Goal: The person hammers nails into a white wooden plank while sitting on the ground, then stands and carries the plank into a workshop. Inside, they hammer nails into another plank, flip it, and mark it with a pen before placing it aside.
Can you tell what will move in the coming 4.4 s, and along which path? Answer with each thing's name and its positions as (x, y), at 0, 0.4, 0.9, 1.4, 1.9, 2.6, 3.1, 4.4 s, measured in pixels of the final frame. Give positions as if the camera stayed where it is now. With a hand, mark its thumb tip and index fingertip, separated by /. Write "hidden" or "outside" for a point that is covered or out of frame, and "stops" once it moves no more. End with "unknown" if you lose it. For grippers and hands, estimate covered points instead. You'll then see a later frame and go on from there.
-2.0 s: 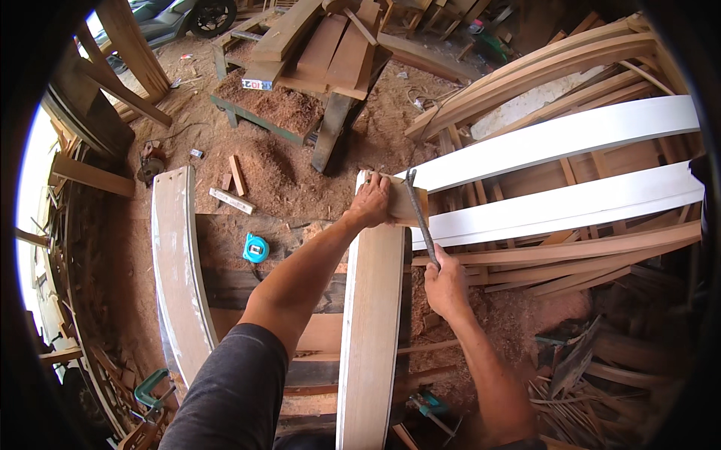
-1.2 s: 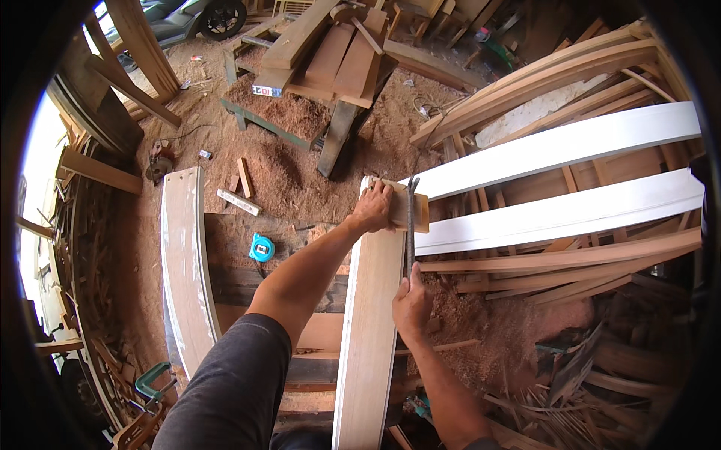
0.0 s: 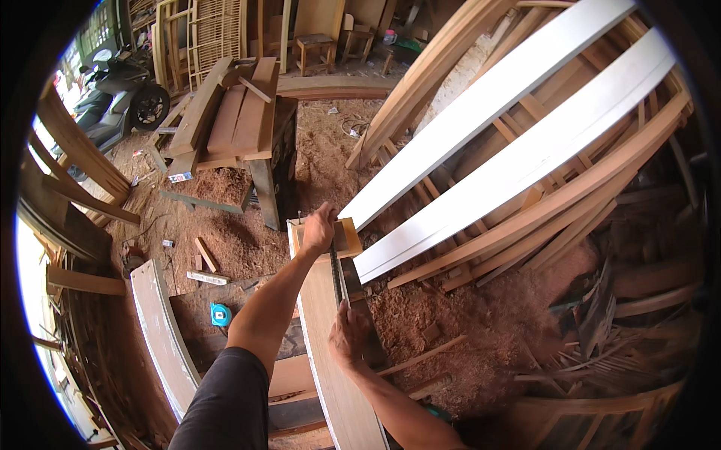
metal crowbar: (337, 273) (336, 277) (339, 388) (381, 355) (363, 265) (321, 216) (318, 234) (319, 273)
small wooden block: (335, 236) (335, 236) (335, 236) (335, 236) (329, 237) (327, 240) (326, 233) (318, 232)
left hand: (333, 210)/(332, 210) (334, 210)/(333, 210) (302, 350)/(288, 334) (313, 291)/(294, 252) (315, 267)/(309, 223) (314, 269)/(296, 229) (316, 264)/(295, 227) (309, 205)/(304, 212)
right hand: (338, 321)/(345, 300) (334, 319)/(345, 303) (407, 407)/(386, 395) (424, 393)/(418, 373) (396, 294)/(391, 273) (345, 209)/(342, 209) (332, 240)/(337, 227) (325, 310)/(334, 294)

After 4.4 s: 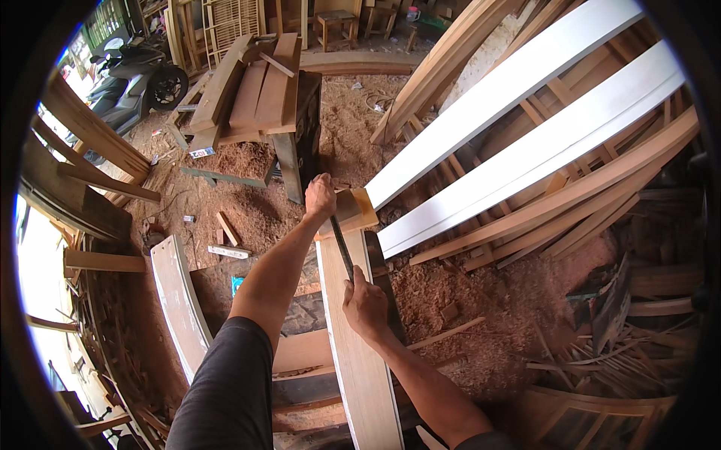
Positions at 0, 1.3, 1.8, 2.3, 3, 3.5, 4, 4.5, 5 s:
metal crowbar: (342, 247) (324, 341) (377, 330) (339, 203) (305, 186) (325, 220) (324, 236) (336, 253) (334, 251)
left hand: (333, 179)/(328, 185) (288, 300)/(276, 274) (317, 246)/(302, 245) (335, 217)/(332, 219) (332, 215)/(327, 214) (333, 215)/(328, 214) (321, 181)/(309, 186) (325, 182)/(324, 184) (324, 181)/(323, 187)
right hand: (348, 285)/(357, 269) (371, 359)/(368, 340) (423, 353)/(423, 330) (372, 195)/(377, 185) (329, 156)/(338, 152) (352, 224)/(366, 225) (342, 255)/(349, 249) (342, 287)/(350, 274) (335, 287)/(346, 289)

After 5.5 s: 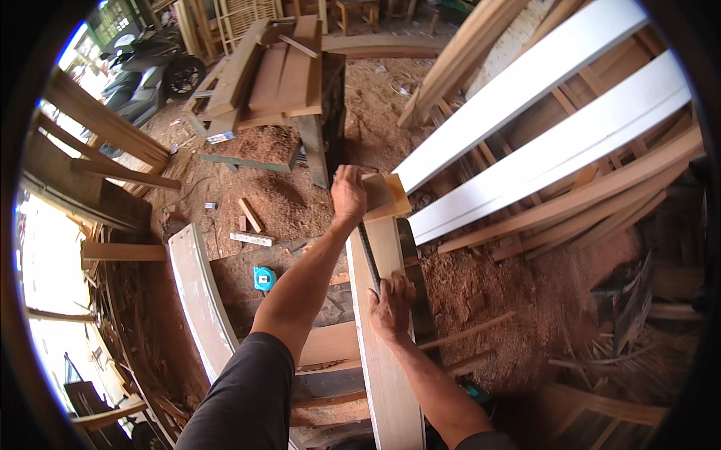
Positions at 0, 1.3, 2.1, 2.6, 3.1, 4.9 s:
metal crowbar: (370, 254) (345, 405) (313, 334) (320, 314) (313, 323) (313, 323)
curved white plank with one bare face: (380, 315) (380, 315) (387, 344) (379, 327) (380, 332) (357, 295)
left hand: (360, 171)/(360, 172) (362, 384)/(367, 379) (322, 311)/(317, 313) (326, 308)/(312, 301) (389, 399)/(361, 385) (371, 337)/(362, 350)
right hand: (372, 292)/(383, 280) (377, 412)/(383, 404) (419, 441)/(424, 429) (404, 427)/(413, 416) (406, 419)/(405, 413) (413, 391)/(408, 384)

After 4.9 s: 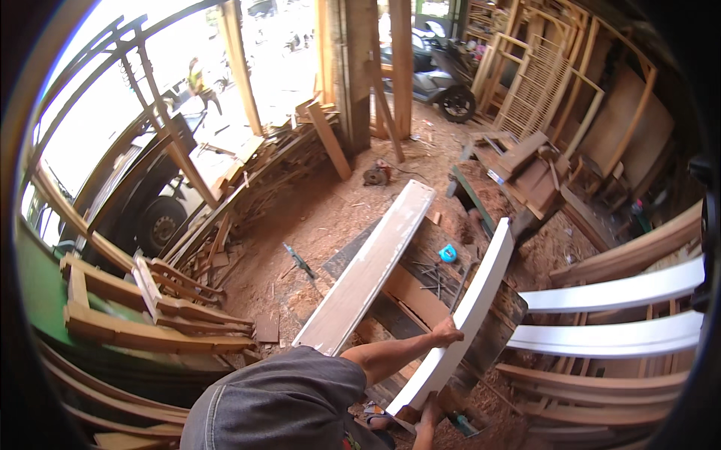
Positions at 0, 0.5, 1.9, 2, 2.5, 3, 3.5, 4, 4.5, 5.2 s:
curved white plank with one bare face: (464, 318) (450, 326) (495, 244) (501, 245) (528, 273) (528, 277) (509, 265) (494, 211) (548, 231) (588, 276)
left hand: (462, 335)/(449, 338) (443, 355)/(432, 338) (461, 336)/(474, 305) (454, 340)/(477, 306) (489, 326)/(499, 312) (492, 334)/(500, 313) (481, 330)/(482, 317) (483, 294)/(475, 260) (539, 308)/(530, 287) (550, 336)/(546, 311)
right hand: (438, 391)/(429, 392) (425, 411)/(415, 411) (425, 382)/(486, 370) (454, 388)/(485, 370) (470, 402)/(471, 401) (467, 397)/(467, 400) (460, 387)/(462, 391) (525, 446)/(544, 437) outside (573, 402)/(582, 397)

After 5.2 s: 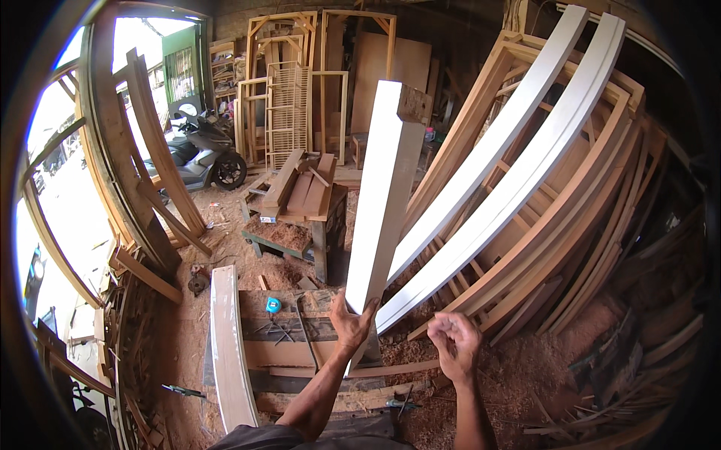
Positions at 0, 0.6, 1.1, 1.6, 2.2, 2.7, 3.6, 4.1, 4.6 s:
curved white plank with one bare face: (377, 231) (353, 241) (342, 247) (353, 251) (379, 248) (372, 251) (344, 260) (327, 271) (306, 277)
left hand: (375, 301)/(354, 287) (363, 325)/(340, 315) (343, 347)/(313, 327) (331, 349)/(308, 329) (374, 333)/(352, 308) (357, 341)/(334, 318) (357, 316)/(331, 299) (333, 343)/(319, 303) (306, 320)/(297, 295)
right hand: (426, 330)/(436, 318) (328, 305)/(380, 220) (337, 290)/(355, 213) (351, 273)/(366, 202) (376, 289)/(376, 242) (371, 278)/(372, 221) (326, 309)/(370, 234) (359, 286)/(353, 268) (323, 287)/(341, 286)

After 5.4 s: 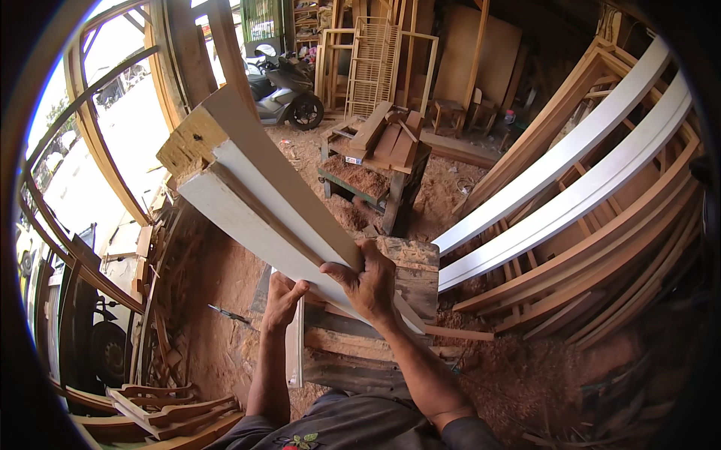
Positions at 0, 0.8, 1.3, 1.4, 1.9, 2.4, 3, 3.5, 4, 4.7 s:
curved white plank with one bare face: (299, 236) (283, 330) (267, 351) (273, 327) (375, 280) (388, 309) (384, 301) (397, 309) (403, 309) (411, 315)
left hand: (305, 282)/(310, 268) (287, 345)/(294, 318) (244, 360)/(241, 328) (235, 371)/(238, 326) (278, 388)/(275, 380) (274, 406)/(276, 404) (340, 393)/(336, 393) (367, 398)/(363, 404) (358, 394)/(358, 399) outside
right hand: (320, 266)/(349, 252) (339, 363)/(357, 306) (327, 365)/(342, 332) (321, 358)/(335, 325) (387, 273)/(388, 284) (396, 290)/(409, 300) (385, 300)/(406, 288) (406, 307)/(417, 303) (371, 340)/(389, 320) (413, 306)/(413, 301)

